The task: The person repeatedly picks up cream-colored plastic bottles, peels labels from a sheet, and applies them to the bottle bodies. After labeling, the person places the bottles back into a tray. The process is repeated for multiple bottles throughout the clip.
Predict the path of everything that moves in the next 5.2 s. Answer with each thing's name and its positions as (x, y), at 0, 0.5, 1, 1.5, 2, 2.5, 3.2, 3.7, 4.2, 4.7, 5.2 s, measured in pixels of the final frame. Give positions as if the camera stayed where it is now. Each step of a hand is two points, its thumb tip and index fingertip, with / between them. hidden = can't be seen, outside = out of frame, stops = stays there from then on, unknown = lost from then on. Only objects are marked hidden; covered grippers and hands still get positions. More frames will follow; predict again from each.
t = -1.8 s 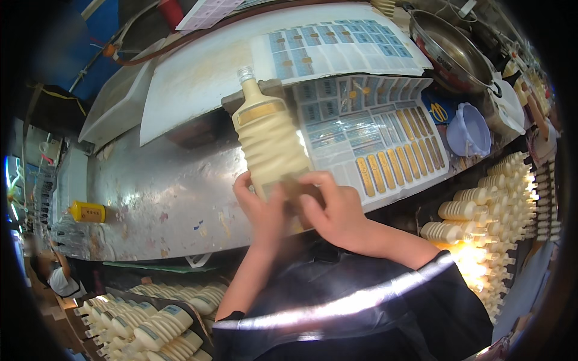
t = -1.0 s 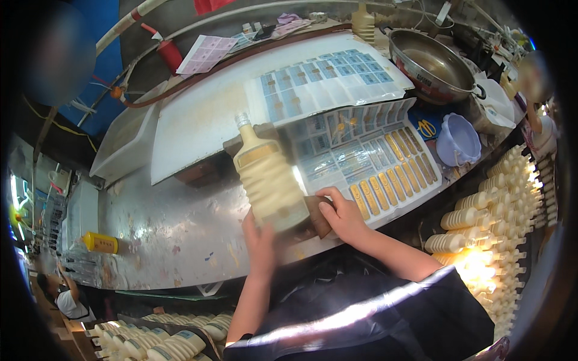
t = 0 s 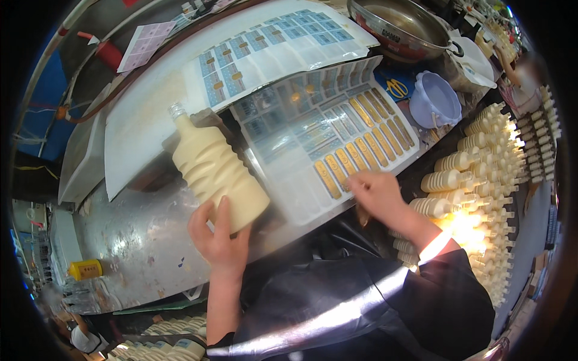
brown scraper card: (363, 214) hidden hidden hidden (355, 237) (244, 167) (253, 147) (270, 155) (260, 166) (263, 162) (264, 159)
blue strip label: hidden hidden hidden (299, 183) (319, 205) (277, 186) (204, 151) (208, 152) stops
left hand: (244, 221)/(225, 200) (253, 222)/(232, 204) (255, 229)/(255, 225) (252, 226)/(222, 215) (243, 219)/(202, 198) (210, 188)/(182, 166) (187, 156)/(188, 153) (179, 164)/(183, 153) (185, 162)/(186, 153) (186, 161)/(187, 152) (188, 165)/(186, 154)
right hand: (349, 182)/(349, 182) (327, 182)/(319, 170) (304, 183)/(300, 175) (320, 217)/(315, 193) (334, 220)/(331, 215) (206, 143)/(195, 143) (236, 133)/(219, 138) (237, 129)/(228, 123) (219, 136)/(226, 133) (221, 136)/(226, 129) (225, 129)/(228, 127)

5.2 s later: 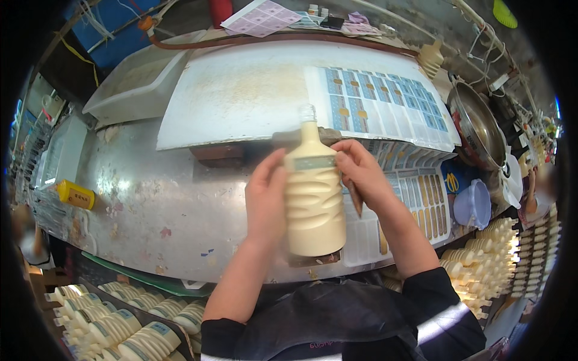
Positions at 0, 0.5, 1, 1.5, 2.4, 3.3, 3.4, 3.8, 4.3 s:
brown scraper card: (355, 199) (362, 213) (353, 223) (343, 205) (349, 215) (350, 201) (350, 201) (353, 189) (310, 130)
blue strip label: (312, 163) (316, 163) (304, 166) (301, 166) (300, 165) (309, 164) (310, 165) (309, 164) (299, 167)
left hand: (286, 168)/(282, 153) (302, 190)/(282, 164) (288, 189)/(273, 161) (278, 166)/(274, 155) (290, 186)/(277, 161) (284, 159)/(286, 156) (285, 160)/(285, 156) (273, 157)/(283, 155) (284, 162)/(283, 156)
right hand: (337, 155)/(333, 153) (345, 175)/(330, 178) (338, 178)/(329, 165) (322, 159)/(323, 155) (342, 168)/(327, 158) (331, 157)/(328, 154) (330, 159)/(327, 155) (349, 144)/(338, 149) (320, 134)/(321, 114)

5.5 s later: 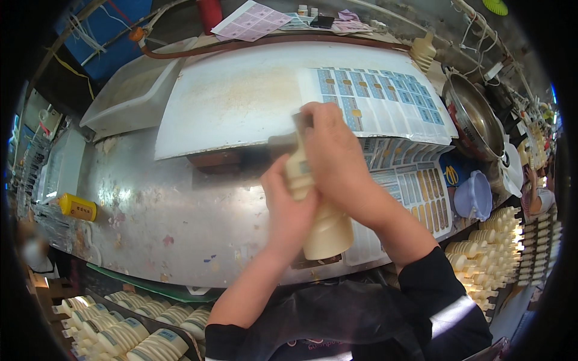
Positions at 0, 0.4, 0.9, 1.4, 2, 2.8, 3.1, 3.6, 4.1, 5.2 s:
cream ribbed bottle: (319, 206) (317, 203) (311, 202) (309, 208) (299, 199) (307, 195) stops
brown scraper card: (302, 129) (329, 135) (320, 135) (298, 130) (400, 147) (423, 170) (420, 180) (392, 220) (351, 267) (348, 267)
blue strip label: (303, 168) (313, 166) (300, 169) (295, 169) (289, 168) (303, 162) (304, 158) stops
blue barcode label: (427, 116) (427, 116) (427, 116) (427, 116) (423, 118) (417, 121) (415, 140) (327, 236) (322, 235) (319, 236)
left hand: (318, 185)/(286, 160) (300, 165)/(283, 159) (274, 165)/(279, 161) (276, 163)/(278, 160) (263, 169)/(265, 163) (302, 233)/(275, 209) (308, 245)/(283, 220) (303, 231)/(279, 213) (308, 237)/(278, 215) (304, 239)/(276, 214)
right hand: (306, 136)/(306, 113) (336, 132)/(334, 114) (332, 132)/(331, 115) (303, 145)/(308, 126) (411, 116)/(407, 116) (414, 134)/(415, 128) (415, 150)/(413, 145) (338, 248)/(330, 244) (333, 234)/(340, 205) (326, 234)/(336, 202)

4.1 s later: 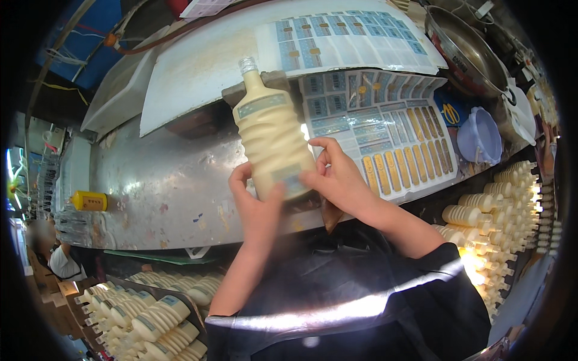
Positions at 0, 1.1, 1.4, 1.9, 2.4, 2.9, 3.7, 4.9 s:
brown scraper card: (331, 215) (330, 215) (330, 214) (308, 170) (301, 181) (309, 174) (293, 177) hidden
left hand: (279, 184)/(250, 166) (277, 186)/(248, 165) (278, 187)/(249, 165) (279, 186)/(249, 164) (258, 177)/(247, 161) (271, 173)/(250, 157) (244, 170)/(253, 156) (252, 68)/(242, 60)
right hand: (302, 177)/(313, 148) (297, 179)/(310, 146) (298, 178)/(311, 146) (306, 162)/(303, 146) (297, 195)/(293, 180) (315, 171)/(313, 151) (292, 191)/(286, 177) (302, 221)/(289, 213)

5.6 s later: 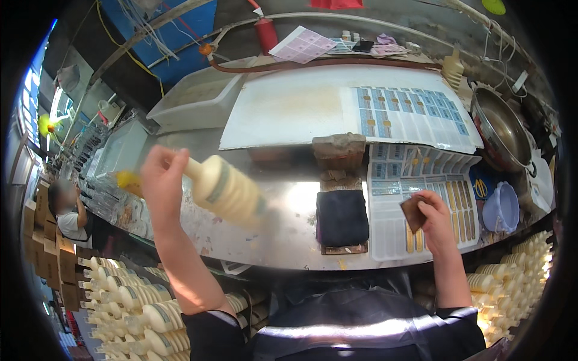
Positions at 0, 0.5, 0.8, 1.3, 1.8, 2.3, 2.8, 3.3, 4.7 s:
cream ribbed bottle: (230, 192) (188, 133) (190, 124) (209, 117) stops
cream ribbed bottle: hidden hidden (459, 300) (457, 297) (459, 279) (350, 193) (340, 194) (350, 189) (350, 189)
brown scraper card: (414, 213) (494, 277) (469, 319) (461, 314) (493, 308) (384, 235) (416, 262) hidden (379, 220)
blue strip label: (219, 183) hidden hidden hidden hidden (218, 119) stops
gold strip label: (409, 236) (409, 236) (409, 236) (409, 236) (409, 236) (409, 236) (410, 233) (403, 239) (345, 176)
left hand: (185, 150)/(180, 158) (169, 112)/(164, 118) (181, 101)/(174, 102) (217, 89)/(214, 83) (404, 247)/(427, 209) (351, 194)/(343, 171) (339, 201)/(313, 172) (380, 247)/(388, 234) (342, 175)/(340, 172)
right hand: (420, 204)/(416, 195) (505, 257)/(505, 252) (482, 306)/(485, 311) (471, 302)/(474, 305) (489, 285)/(494, 274) (366, 193)/(365, 178) (410, 234)/(409, 228) (398, 273)/(403, 255) (358, 184)/(356, 183)

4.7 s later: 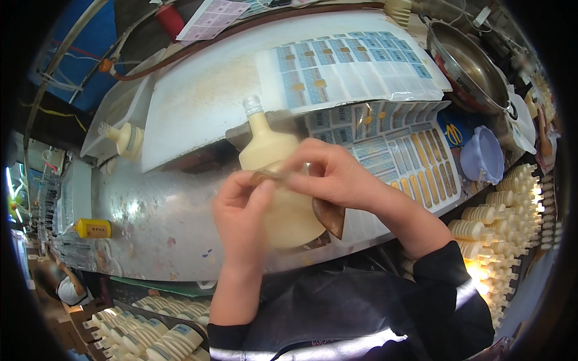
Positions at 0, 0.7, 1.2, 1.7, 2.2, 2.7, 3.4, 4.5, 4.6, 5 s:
brown scraper card: (330, 217) (314, 190) (309, 190) (322, 174) (312, 191) (315, 188) (314, 187) (312, 142) (313, 143) (315, 181)
gold strip label: (271, 175) (269, 155) (264, 156) (270, 154) stops
left hand: (265, 178)/(261, 175) (250, 168)/(247, 174) (245, 169)/(242, 175) (235, 165)/(235, 158) (255, 155)/(246, 146) (258, 154)/(248, 146) (264, 155)/(247, 146) (245, 154)/(253, 147) (240, 155)/(252, 147) (236, 152)/(262, 141)
right hand: (292, 178)/(290, 176) (289, 146)/(295, 151) (285, 146)/(294, 151) (293, 137)/(292, 137) (281, 150)/(285, 141) (286, 145)/(285, 140) (285, 145)/(283, 141) (310, 139)/(310, 122) (316, 133)/(314, 120) (286, 142)/(287, 136)

